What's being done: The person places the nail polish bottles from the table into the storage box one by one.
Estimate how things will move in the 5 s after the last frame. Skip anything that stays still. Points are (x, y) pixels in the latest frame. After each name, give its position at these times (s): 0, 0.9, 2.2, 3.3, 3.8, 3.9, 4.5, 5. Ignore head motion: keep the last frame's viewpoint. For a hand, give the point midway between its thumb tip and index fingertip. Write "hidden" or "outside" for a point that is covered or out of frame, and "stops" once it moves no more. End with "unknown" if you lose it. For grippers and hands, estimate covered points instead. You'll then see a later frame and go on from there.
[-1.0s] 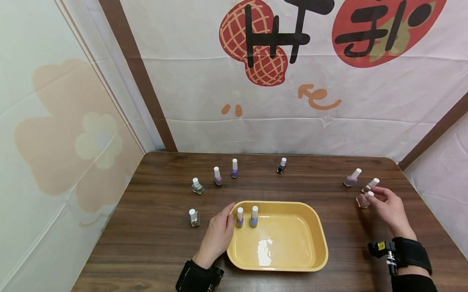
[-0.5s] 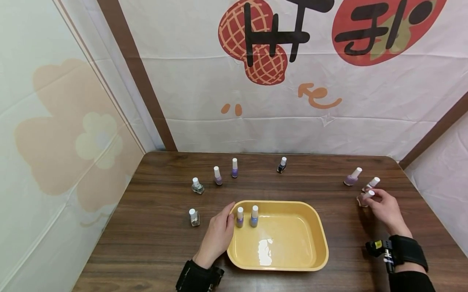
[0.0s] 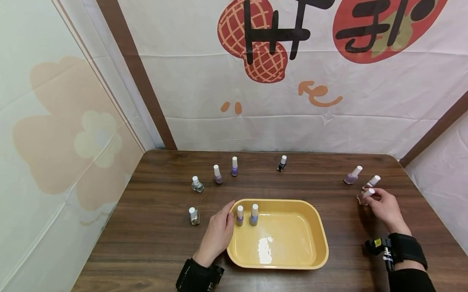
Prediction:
peach square nail polish bottle: (365, 196) (365, 197) (362, 194) (348, 187) (340, 184) (339, 184) (325, 182) (310, 183)
right hand: (354, 193) (355, 193) (353, 190) (341, 182) (332, 181) (330, 181) (314, 180) (301, 180)

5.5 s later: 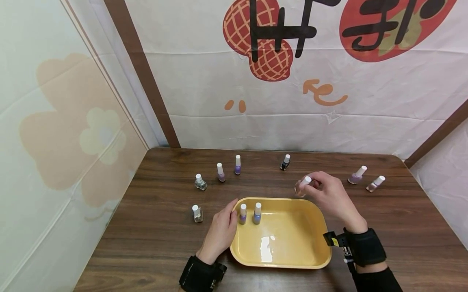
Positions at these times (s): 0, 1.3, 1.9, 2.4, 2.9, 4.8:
peach square nail polish bottle: (302, 187) (281, 201) (278, 208) (277, 210) (277, 213) (275, 216)
right hand: (292, 185) (271, 201) (266, 207) (266, 210) (266, 212) (265, 215)

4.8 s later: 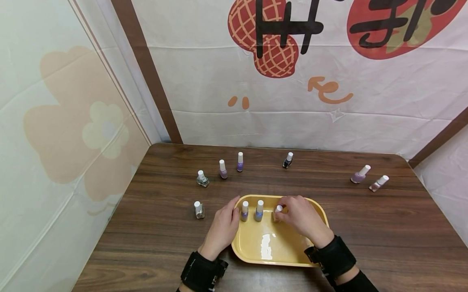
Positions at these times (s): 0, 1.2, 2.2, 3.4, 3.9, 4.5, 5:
right hand: (267, 212) (268, 211) (278, 198) (335, 178) (352, 180) (353, 175) (352, 174)

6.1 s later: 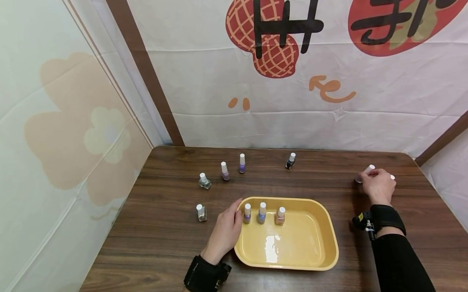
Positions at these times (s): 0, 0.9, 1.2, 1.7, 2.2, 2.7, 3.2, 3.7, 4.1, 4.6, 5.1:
mauve nail polish bottle: (364, 174) (362, 175) (361, 175) (361, 175) (357, 172) (353, 169) (348, 168) (342, 168) (338, 169) (333, 172) (329, 174)
right hand: (356, 174) (354, 175) (354, 174) (353, 174) (348, 171) (344, 169) (338, 168) (332, 168) (327, 170) (323, 172) (321, 176)

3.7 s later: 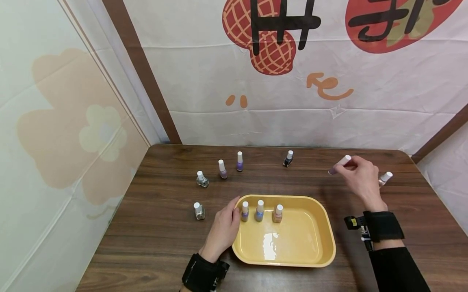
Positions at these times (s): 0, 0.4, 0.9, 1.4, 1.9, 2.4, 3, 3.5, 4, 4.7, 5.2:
mauve nail polish bottle: (339, 165) (335, 166) (330, 169) (327, 172) (320, 178) (314, 186) (306, 196) (301, 203) (298, 208) (296, 213) (296, 213)
right hand: (329, 166) (324, 167) (321, 170) (319, 173) (311, 181) (304, 187) (296, 195) (291, 203) (287, 210) (286, 214) (287, 214)

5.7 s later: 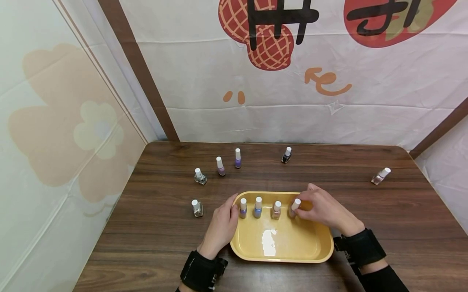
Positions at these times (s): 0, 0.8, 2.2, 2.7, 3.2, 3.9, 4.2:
right hand: (286, 210) (286, 209) (293, 194) (305, 184) (329, 172) (371, 165) (378, 168)

